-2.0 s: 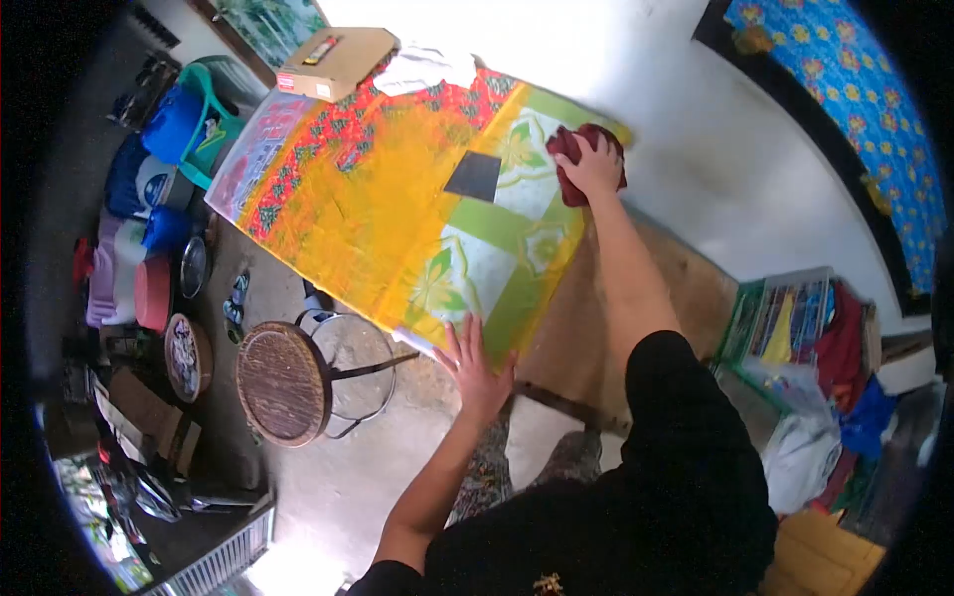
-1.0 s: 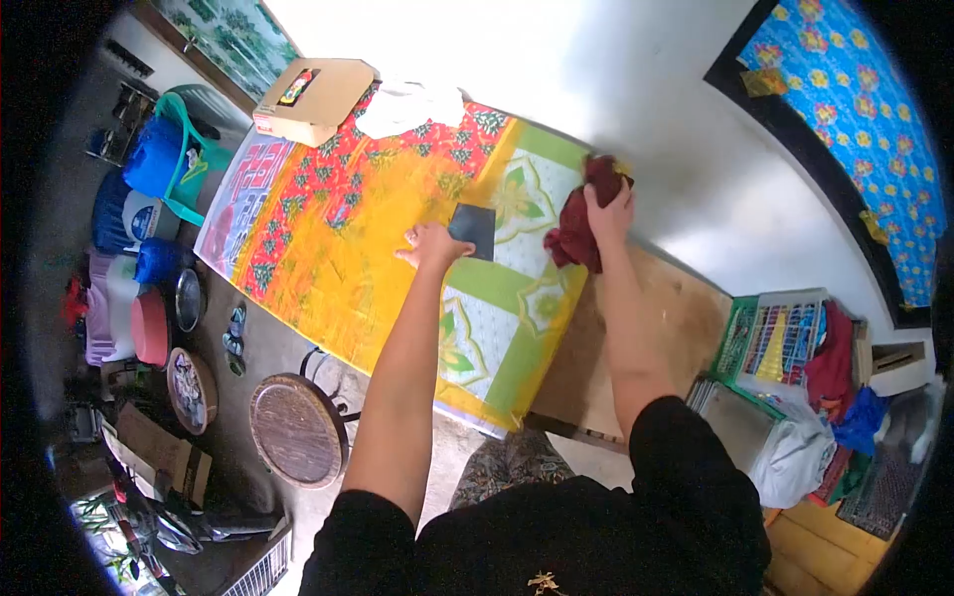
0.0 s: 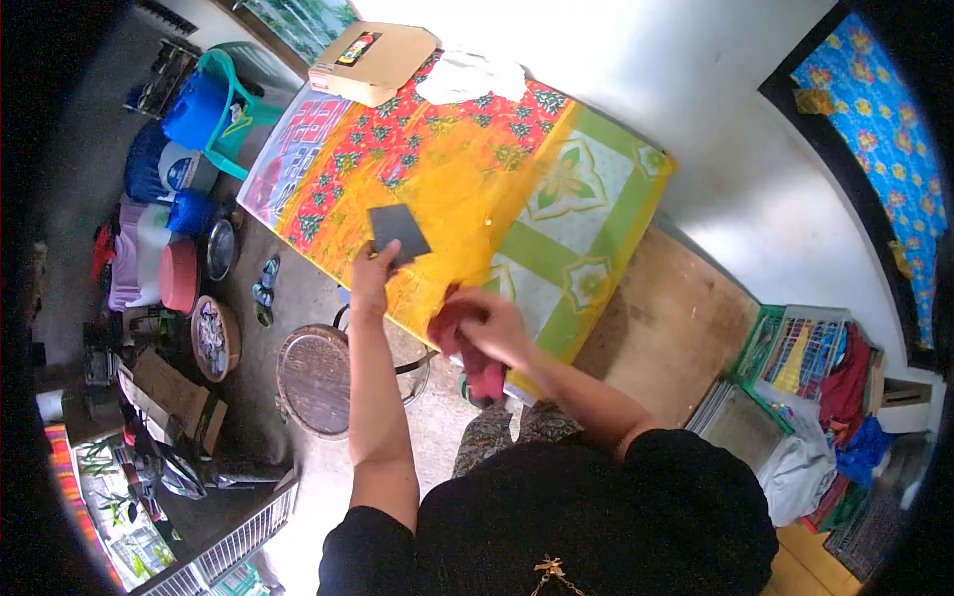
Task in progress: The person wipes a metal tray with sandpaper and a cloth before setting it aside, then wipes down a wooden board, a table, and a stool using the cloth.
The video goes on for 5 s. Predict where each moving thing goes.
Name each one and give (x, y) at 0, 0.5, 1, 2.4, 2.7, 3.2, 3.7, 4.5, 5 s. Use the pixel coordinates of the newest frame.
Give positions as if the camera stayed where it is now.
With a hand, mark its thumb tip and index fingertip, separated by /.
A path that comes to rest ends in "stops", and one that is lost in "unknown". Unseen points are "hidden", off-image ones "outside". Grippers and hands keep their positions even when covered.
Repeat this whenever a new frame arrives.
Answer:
maroon cloth: (465, 340) (524, 271) (525, 287) (488, 307) (502, 281) (506, 287) (511, 261) (500, 275) (486, 290)
dark square sheet: (398, 234) (451, 284) (447, 301) (452, 294) (465, 263) (482, 273) (491, 277) (465, 308) (430, 289)
left hand: (400, 242)/(396, 239) (439, 301)/(429, 288) (439, 293)/(431, 283) (458, 285)/(464, 284) (474, 280)/(471, 280) (483, 272)/(470, 263) (487, 275)/(502, 285) (428, 302)/(464, 281) (401, 286)/(417, 281)
right hand: (463, 326)/(453, 304) (521, 248)/(515, 223) (515, 285)/(510, 251) (490, 276)/(492, 247) (511, 274)/(511, 239) (507, 262)/(494, 255) (503, 252)/(514, 225) (497, 250)/(501, 214) (490, 278)/(503, 245)

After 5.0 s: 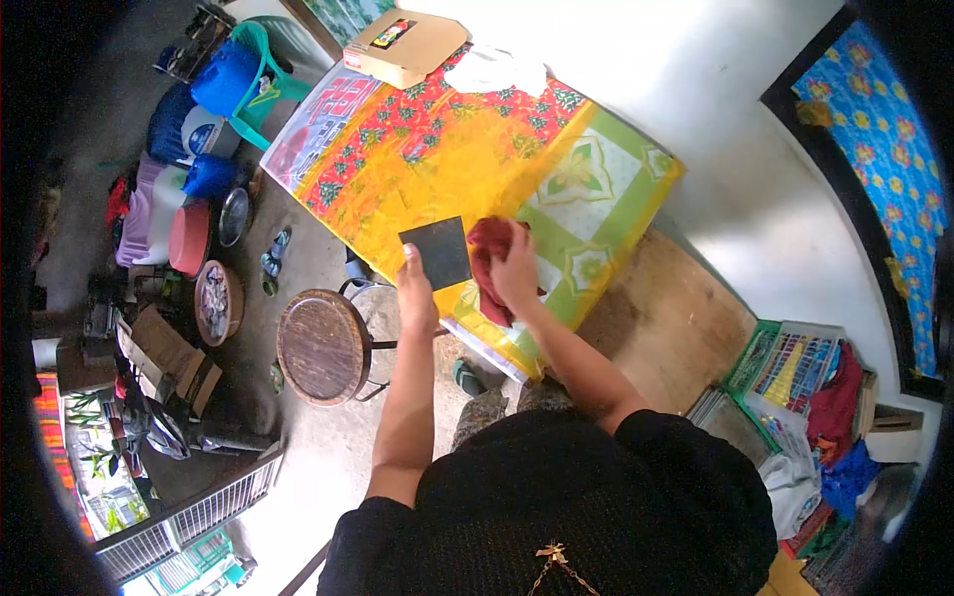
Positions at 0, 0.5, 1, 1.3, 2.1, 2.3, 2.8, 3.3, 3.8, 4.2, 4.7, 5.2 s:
maroon cloth: (490, 261) (479, 259) (631, 163) (577, 191) (521, 280) (367, 271) (569, 164) (434, 145) (481, 171) (485, 180) (490, 191) (503, 150)
dark square sheet: (438, 252) (460, 254) (405, 281) (382, 294) (301, 255) (287, 253) (270, 249) (333, 181) (427, 83) (539, 109) (603, 146) (603, 146)
left hand: (412, 244)/(427, 245) (462, 259)/(471, 257) (408, 280)/(420, 281) (384, 293)/(395, 294) (299, 258)/(308, 256) (283, 255)/(295, 254) (272, 246)/(280, 246) (336, 179)/(339, 180) (436, 82)/(429, 72) (540, 119)/(529, 93) (570, 122)/(558, 90) (461, 76)/(458, 68)
right hand: (495, 250)/(510, 221) (479, 243)/(493, 223) (645, 135)/(661, 134) (563, 207)/(591, 175) (513, 301)/(536, 274) (371, 305)/(371, 278) (593, 182)/(621, 175) (427, 164)/(448, 131) (488, 158)/(493, 130) (409, 195)/(410, 182) (498, 191)/(509, 166) (517, 150)/(530, 123)

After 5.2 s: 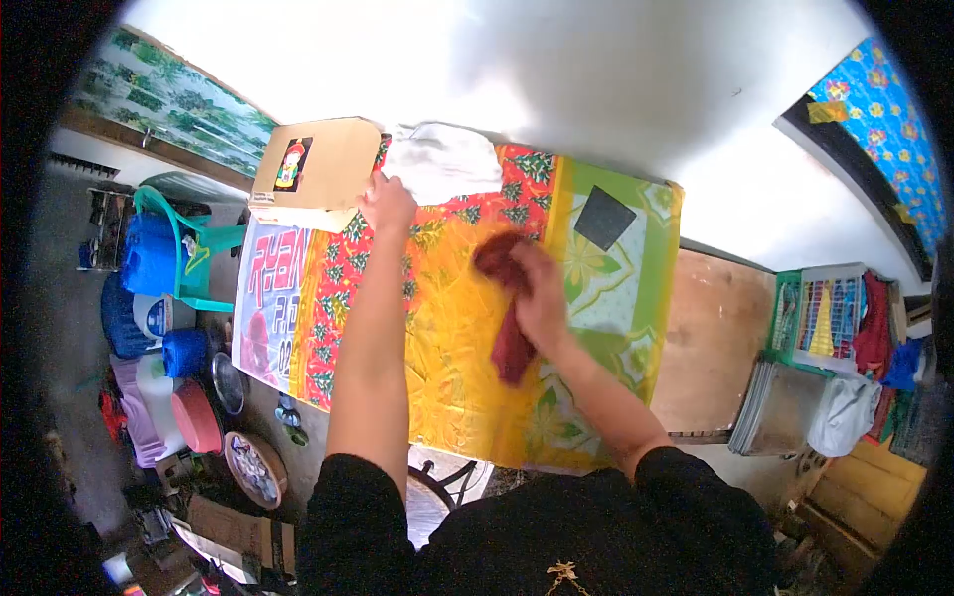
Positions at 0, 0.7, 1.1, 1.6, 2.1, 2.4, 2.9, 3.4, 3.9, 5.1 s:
maroon cloth: (508, 291) (363, 269) (384, 458) (503, 292) (443, 431) (581, 304) (484, 430) (509, 238) (386, 179) (393, 220)
white cloth: (441, 162) (278, 278) (268, 285) (315, 311) (301, 354) (318, 396) (336, 366) (329, 368) (347, 231) (481, 175)
flat cardboard box: (315, 171) (315, 171) (315, 171) (315, 171) (315, 171) (315, 171) (315, 171) (315, 171) (315, 171) (294, 177)
left hand: (401, 193)/(391, 183) (218, 285)/(209, 279) (207, 283)/(197, 276) (245, 320)/(236, 312) (235, 375)/(227, 367) (256, 403)/(246, 394) (261, 404)/(249, 394) (262, 372)/(256, 365) (261, 230)/(261, 219) (270, 195)/(281, 198)
right hand: (522, 279)/(526, 244) (366, 309)/(353, 291) (396, 458)/(375, 452) (504, 298)/(497, 275) (465, 419)/(445, 411) (563, 302)/(586, 273) (500, 435)/(484, 421) (520, 233)/(521, 197) (386, 211)/(370, 187) (394, 222)/(390, 190)

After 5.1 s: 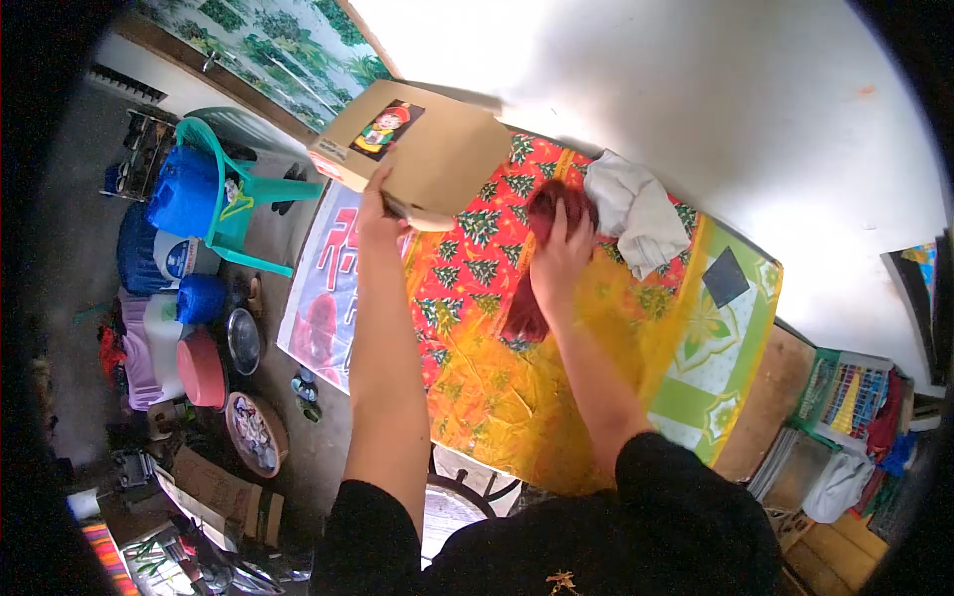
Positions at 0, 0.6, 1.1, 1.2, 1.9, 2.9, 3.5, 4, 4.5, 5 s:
maroon cloth: (546, 238) (360, 355) (490, 280) (500, 192) hidden (432, 461) (379, 444) (333, 426) (310, 372) (545, 476)
flat cardboard box: (413, 149) (299, 172) (287, 181) (288, 186) (265, 208) (347, 221) (443, 211) stops
left hand: (388, 164)/(393, 169) (264, 200)/(279, 193) (251, 216)/(271, 203) (255, 222)/(275, 208) (234, 248)/(249, 226) (303, 262)/(329, 249) (427, 249)/(435, 256) (319, 447)/(312, 446) (409, 465)/(393, 461) (418, 482)/(405, 469)
right hand: (542, 240)/(554, 205) (372, 366)/(369, 354) (493, 270)/(499, 238) (486, 190)/(501, 157) (298, 248)/(292, 229) (447, 461)/(434, 449) (447, 486)/(426, 485) (351, 424)/(333, 416) (328, 388)/(312, 389) (528, 513)/(522, 507)

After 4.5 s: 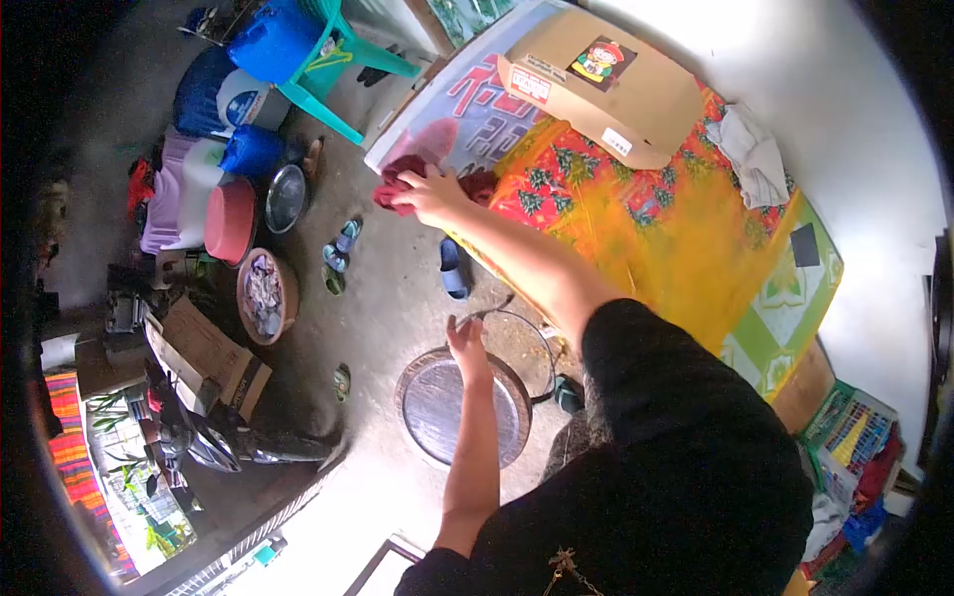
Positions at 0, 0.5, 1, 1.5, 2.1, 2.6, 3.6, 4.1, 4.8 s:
maroon cloth: (405, 183) (623, 369) (597, 271) (667, 415) (590, 360) (631, 409) (652, 481) (610, 481) (660, 487)
left hand: (478, 321)/(453, 317) (483, 342)/(468, 326) (497, 403)/(496, 393) (505, 407)/(505, 398) (494, 442)/(494, 432) (553, 433)/(550, 420) (668, 526)/(662, 490) (601, 491)/(613, 468) (660, 506)/(652, 493)
right hand: (419, 207)/(399, 204) (590, 411)/(585, 402) (599, 275)/(587, 258) (633, 428)/(638, 421) (605, 373)/(601, 358) (634, 436)/(635, 426) (636, 443)/(636, 430) (608, 501)/(605, 482) (680, 478)/(651, 474)

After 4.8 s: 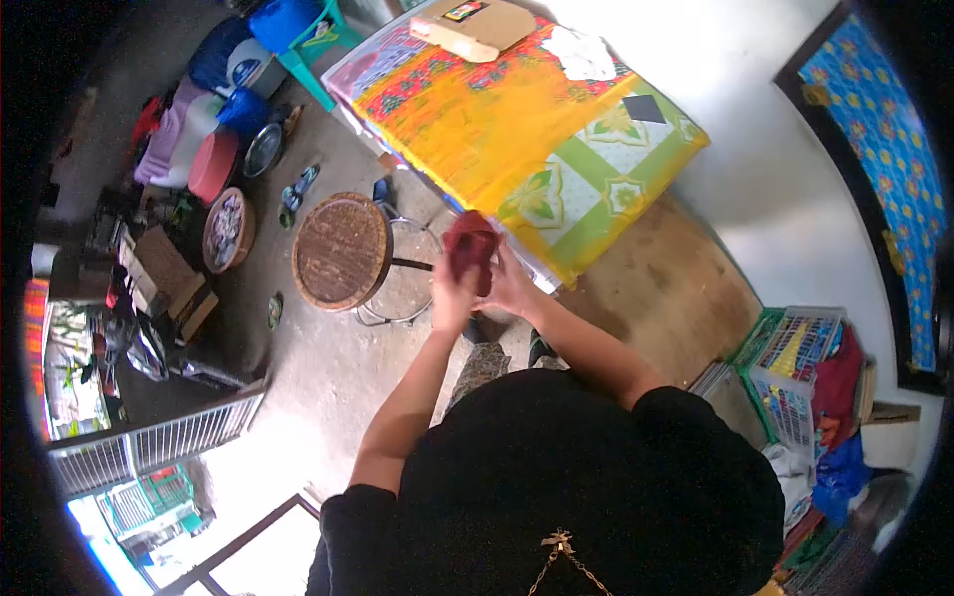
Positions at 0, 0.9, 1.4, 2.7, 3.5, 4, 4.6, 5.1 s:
maroon cloth: (471, 247) (329, 182) (300, 280) (375, 217) (413, 215) (289, 259) (406, 277) (329, 209)
left hand: (473, 268)/(459, 245) (310, 298)/(305, 302) (313, 305)/(318, 296) (297, 275)/(299, 281) (301, 282)/(310, 288) (281, 294)/(307, 291) (299, 276)/(299, 281) (276, 289)/(300, 300)
right hand: (493, 240)/(469, 248) (326, 194)/(343, 167) (310, 296)/(296, 292) (374, 229)/(371, 211) (417, 223)/(414, 203) (292, 275)/(279, 261) (401, 274)/(410, 262) (310, 226)/(300, 215)

